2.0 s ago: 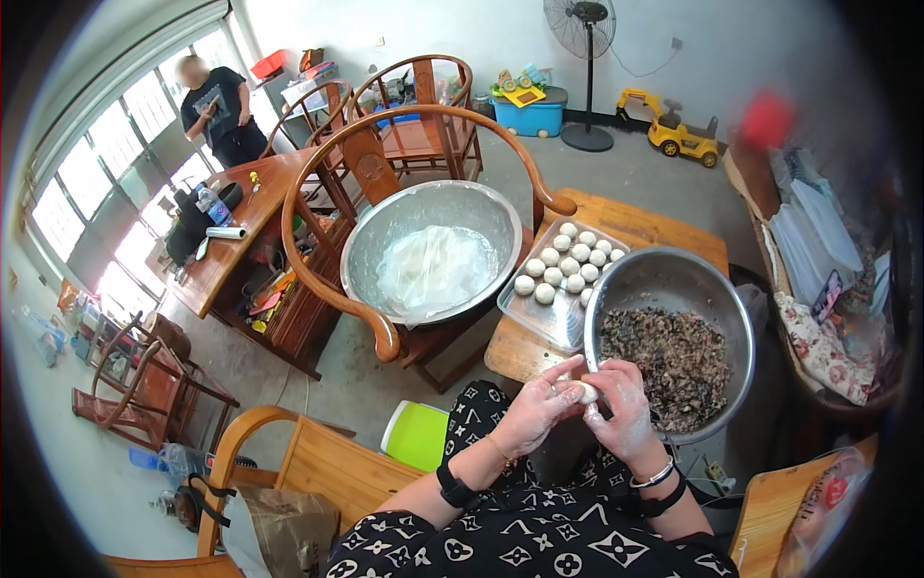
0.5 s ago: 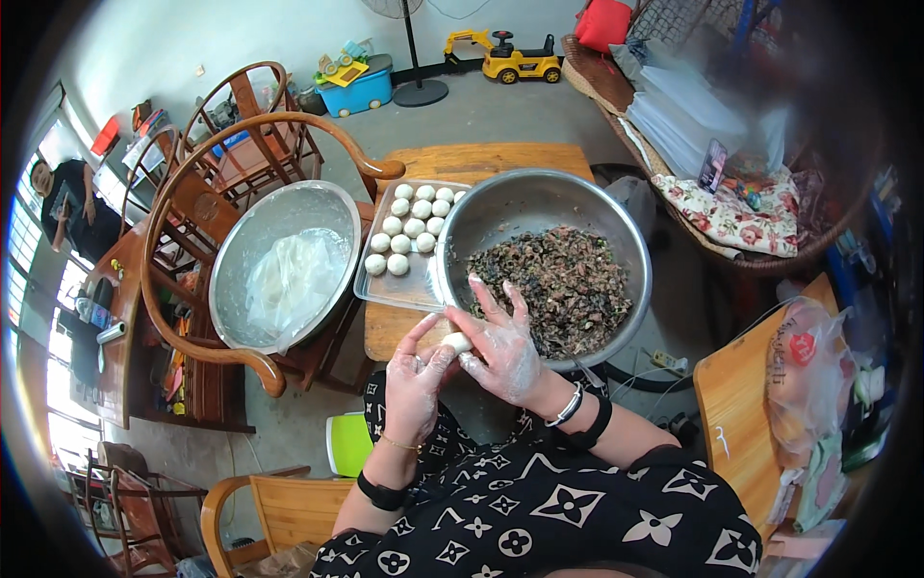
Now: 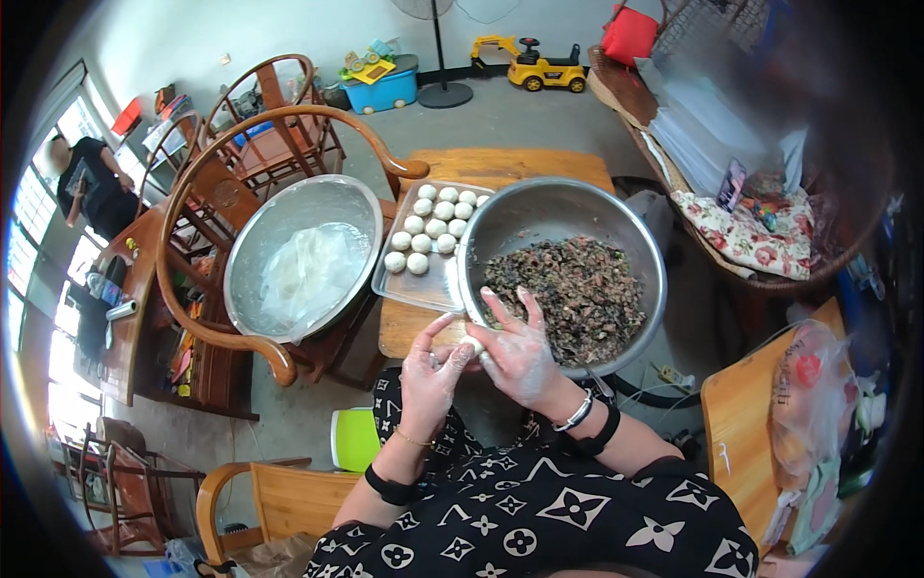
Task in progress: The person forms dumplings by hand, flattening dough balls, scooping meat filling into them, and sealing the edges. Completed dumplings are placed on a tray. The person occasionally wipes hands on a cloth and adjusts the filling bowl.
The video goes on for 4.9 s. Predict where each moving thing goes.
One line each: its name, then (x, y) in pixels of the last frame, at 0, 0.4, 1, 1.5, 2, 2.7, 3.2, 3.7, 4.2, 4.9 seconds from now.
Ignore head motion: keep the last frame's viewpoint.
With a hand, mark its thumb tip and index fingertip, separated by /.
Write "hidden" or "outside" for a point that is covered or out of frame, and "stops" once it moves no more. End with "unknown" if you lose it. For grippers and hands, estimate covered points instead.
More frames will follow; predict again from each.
white dough piece: (469, 347) (465, 347) (476, 351) (477, 352) (480, 351) (485, 348) (482, 342) (491, 336) (487, 339) (497, 339)
left hand: (469, 346)/(456, 317) (474, 349)/(459, 320) (474, 347)/(472, 319) (474, 346)/(470, 320) (476, 349)/(466, 322) (487, 361)/(478, 324) (474, 352)/(465, 325) (481, 350)/(476, 331) stops

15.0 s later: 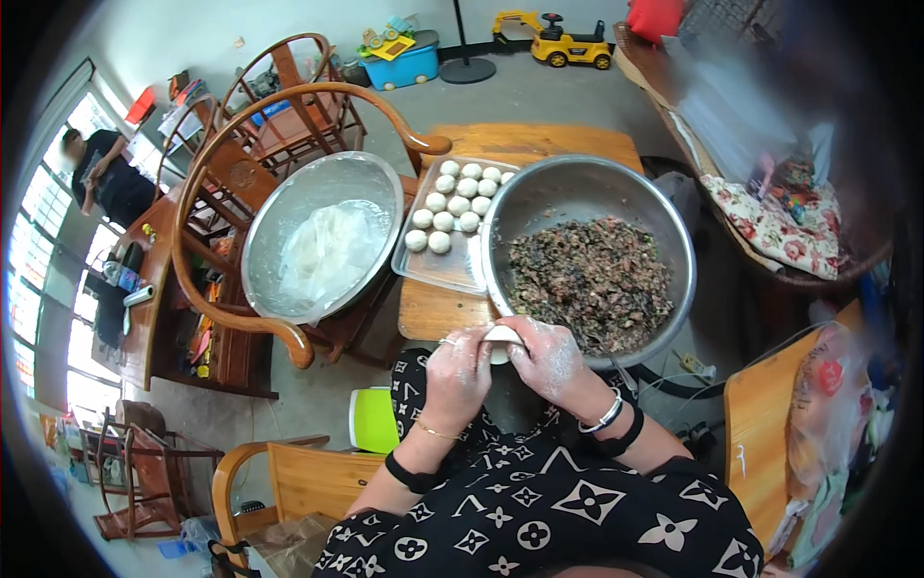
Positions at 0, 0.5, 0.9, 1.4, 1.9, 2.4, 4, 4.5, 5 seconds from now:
left hand: (487, 343)/(488, 329) (491, 343)/(493, 327) (493, 342)/(491, 326) (495, 342)/(494, 326) (494, 345)/(494, 323) (495, 345)/(493, 323) (498, 346)/(498, 327) (507, 340)/(499, 310) (496, 345)/(507, 329)
right hand: (511, 345)/(502, 324) (515, 344)/(506, 324) (513, 341)/(504, 320) (516, 342)/(503, 322) (517, 344)/(508, 323) (518, 343)/(506, 322) (517, 348)/(511, 332) (518, 340)/(512, 334) (549, 356)/(557, 333)

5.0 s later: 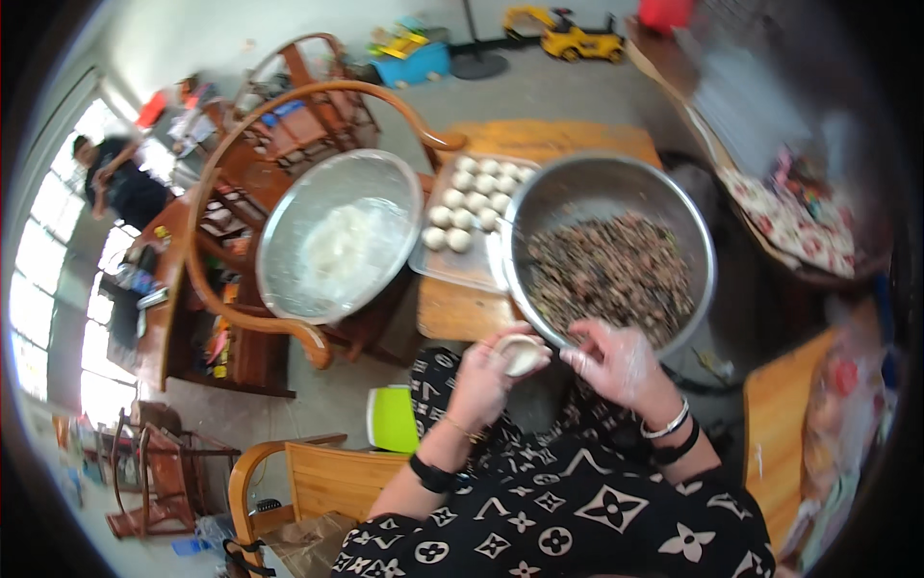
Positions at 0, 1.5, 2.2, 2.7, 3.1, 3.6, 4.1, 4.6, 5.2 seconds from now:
metal spoon: hidden (583, 310) (587, 332) (614, 321) (629, 340) (623, 350) (605, 339) (618, 312) (621, 294)
right hand: (570, 357)/(577, 333) (608, 329)/(598, 313) (621, 347)/(608, 331) (641, 342)/(627, 326) (652, 357)/(637, 342) (640, 357)/(634, 354) (623, 342)/(615, 343) (636, 315)/(624, 321) (644, 300)/(627, 309)

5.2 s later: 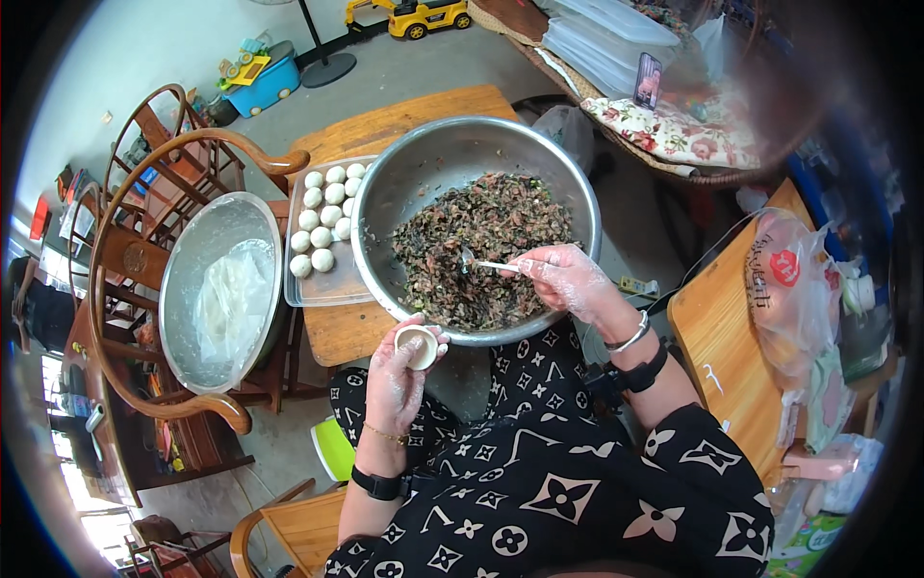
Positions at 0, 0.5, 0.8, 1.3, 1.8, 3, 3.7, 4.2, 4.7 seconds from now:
white dough piece: (416, 347) (416, 331) (422, 323) stops
metal spoon: (492, 264) (465, 310) (463, 319) (466, 317) (464, 318) (470, 305) (465, 311) (459, 317) (456, 311)
left hand: (413, 337)/(420, 317) (372, 312)/(413, 296) (401, 315)/(416, 294) (423, 318)/(423, 290) (420, 317)/(423, 287) (401, 319)/(416, 282) (413, 324)/(418, 288) (411, 323)/(417, 287) (379, 312)/(412, 288)
right hand: (519, 263)/(505, 277) (497, 311)/(484, 313) (495, 334)/(483, 319) (503, 340)/(489, 317) (503, 344)/(488, 321) (512, 331)/(490, 304) (511, 332)/(489, 308) (495, 337)/(485, 320) (502, 334)/(476, 310)

